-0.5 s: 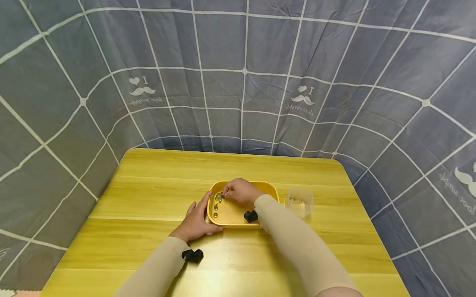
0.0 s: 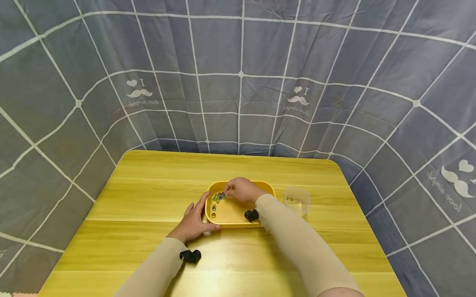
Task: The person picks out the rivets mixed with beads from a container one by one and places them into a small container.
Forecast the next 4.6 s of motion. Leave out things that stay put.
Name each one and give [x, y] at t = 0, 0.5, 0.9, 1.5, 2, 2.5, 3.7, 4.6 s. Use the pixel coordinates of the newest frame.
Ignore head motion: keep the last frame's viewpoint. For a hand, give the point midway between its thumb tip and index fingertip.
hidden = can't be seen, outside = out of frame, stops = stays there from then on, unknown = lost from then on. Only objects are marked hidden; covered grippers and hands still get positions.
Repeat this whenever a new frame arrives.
small metal rivet: [225, 194] [228, 193] [238, 192] [268, 187] [286, 186] [299, 191] hidden hidden
left hand: [213, 208] [213, 209] [216, 216] [215, 214] [215, 211] [215, 211] [221, 224] unknown
right hand: [223, 195] [226, 194] [236, 194] [265, 188] [284, 187] [297, 191] [307, 203] [306, 202]

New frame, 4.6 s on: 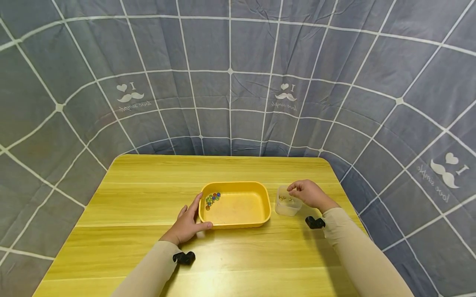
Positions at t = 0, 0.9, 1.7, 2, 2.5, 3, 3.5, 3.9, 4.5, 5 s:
right hand: [286, 192] [244, 181] [214, 196] [215, 198] stops

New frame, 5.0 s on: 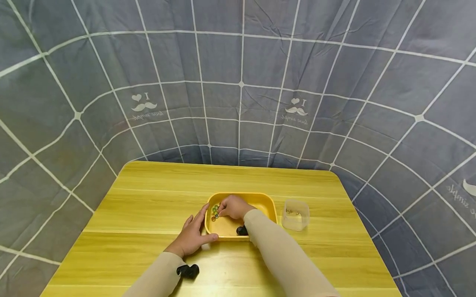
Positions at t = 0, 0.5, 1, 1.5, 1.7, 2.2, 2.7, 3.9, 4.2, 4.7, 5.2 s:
small metal rivet: hidden hidden hidden [220, 212] [220, 211] [222, 209] [238, 197] [272, 195] [280, 198] [290, 201] [296, 201]
right hand: [216, 216] [217, 215] [216, 216] [217, 214] [217, 214] [221, 209] [236, 198] [270, 195] [278, 198] [288, 201] [294, 202]

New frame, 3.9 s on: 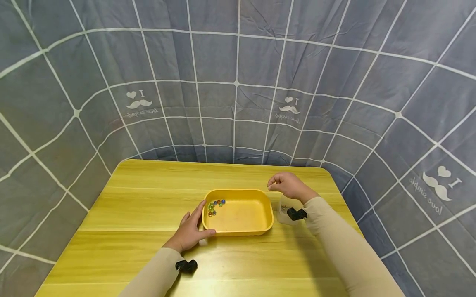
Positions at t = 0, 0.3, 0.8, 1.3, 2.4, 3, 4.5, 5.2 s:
small metal rivet: [268, 188] [275, 191] [284, 193] [290, 193] hidden hidden hidden hidden
right hand: [266, 188] [273, 191] [282, 194] [288, 194] [293, 193] [293, 194] [290, 198] [284, 197]

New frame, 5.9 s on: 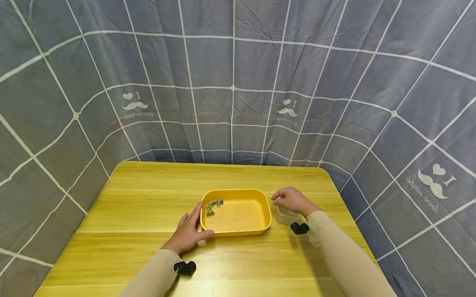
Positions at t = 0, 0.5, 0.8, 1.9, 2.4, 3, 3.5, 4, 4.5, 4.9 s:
right hand: [270, 203] [267, 204] [267, 207] [262, 209] [259, 203] [235, 205] [213, 214] [207, 221] stops

